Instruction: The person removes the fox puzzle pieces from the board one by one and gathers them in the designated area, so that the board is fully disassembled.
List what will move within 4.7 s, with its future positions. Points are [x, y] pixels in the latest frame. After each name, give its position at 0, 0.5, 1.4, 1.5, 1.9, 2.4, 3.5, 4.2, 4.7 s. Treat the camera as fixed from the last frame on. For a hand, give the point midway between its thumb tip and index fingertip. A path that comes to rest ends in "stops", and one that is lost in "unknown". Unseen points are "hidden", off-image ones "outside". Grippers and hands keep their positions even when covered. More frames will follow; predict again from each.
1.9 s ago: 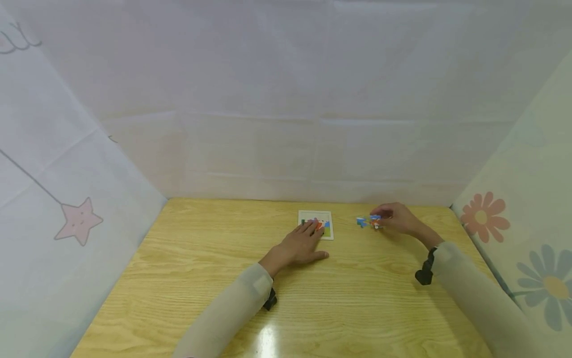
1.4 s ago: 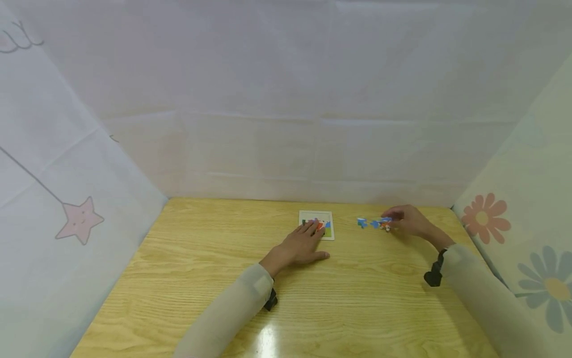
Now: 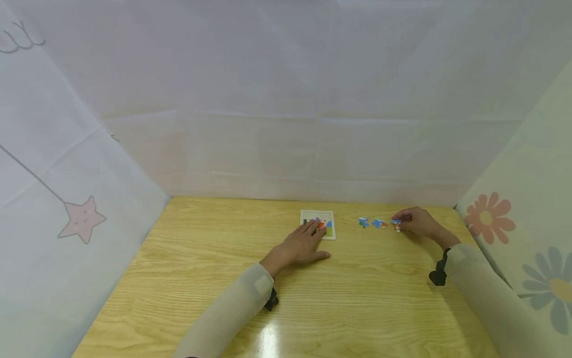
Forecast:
right hand: [388, 223] [386, 221] [353, 214] [348, 214] [331, 213] [314, 216] [303, 220] stops

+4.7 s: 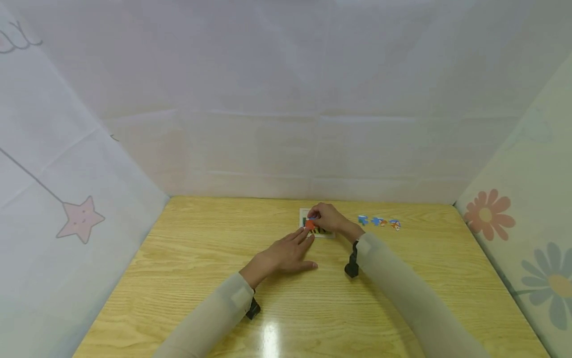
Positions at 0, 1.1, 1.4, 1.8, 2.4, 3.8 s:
puzzle piece with green tree and orange tail: [306, 221] [307, 219] [310, 217] [317, 217] [330, 220] [357, 230]
right hand: [303, 220] [302, 217] [305, 214] [313, 215] [325, 218] [352, 228]

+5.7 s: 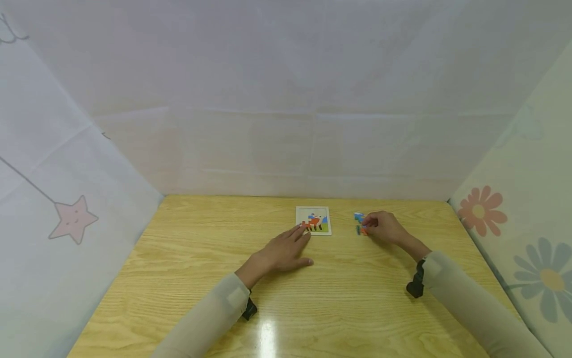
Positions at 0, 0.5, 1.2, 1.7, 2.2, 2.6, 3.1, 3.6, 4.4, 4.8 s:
right hand: [356, 228] [352, 226] [325, 218] [314, 214] [310, 213] stops

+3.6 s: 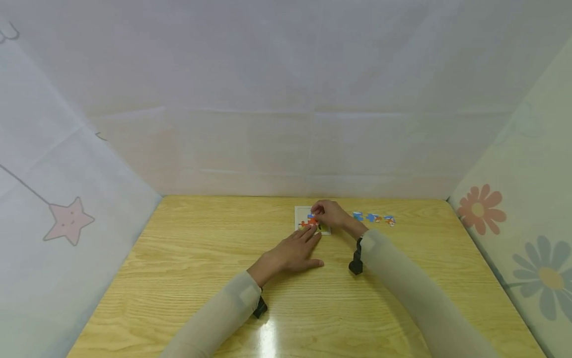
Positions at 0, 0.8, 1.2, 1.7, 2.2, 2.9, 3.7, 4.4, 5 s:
blue and orange fox body puzzle piece: [313, 219] [313, 219] [313, 218] [313, 217] [313, 217] [316, 216] [329, 219] [349, 226] [364, 230]
right hand: [306, 214] [307, 215] [306, 215] [307, 214] [307, 213] [309, 211] [324, 213] [341, 219] [356, 223]

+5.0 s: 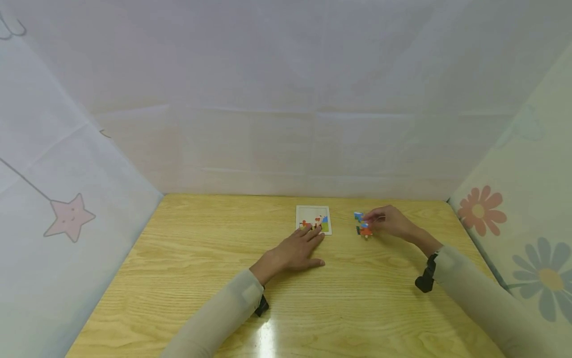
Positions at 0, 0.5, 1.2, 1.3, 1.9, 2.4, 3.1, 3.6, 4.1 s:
blue and orange fox body puzzle piece: [366, 230] [376, 230] [379, 231] [379, 231] [379, 233] [377, 235] [377, 235] hidden hidden
right hand: [358, 223] [367, 224] [371, 226] [371, 226] [368, 225] [350, 218] [328, 212] [319, 213] [315, 215]

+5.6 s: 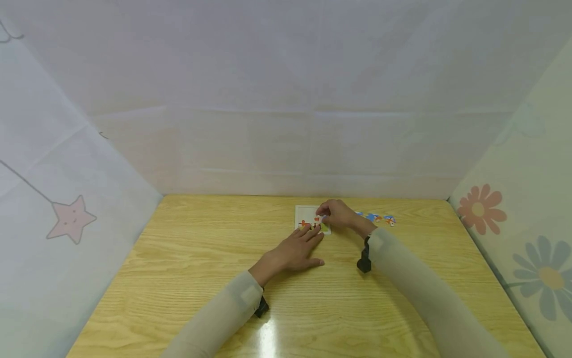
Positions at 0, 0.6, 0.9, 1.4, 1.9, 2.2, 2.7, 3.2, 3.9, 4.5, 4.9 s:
fox face and chest puzzle piece: [321, 219] [321, 217] [321, 217] [321, 217] [321, 217] [321, 217] [321, 217] [321, 217] [321, 216] [324, 216] [334, 217]
right hand: [312, 217] [312, 217] [312, 217] [313, 216] [313, 216] [313, 217] [313, 217] [313, 216] [313, 214] [317, 213] [325, 216]

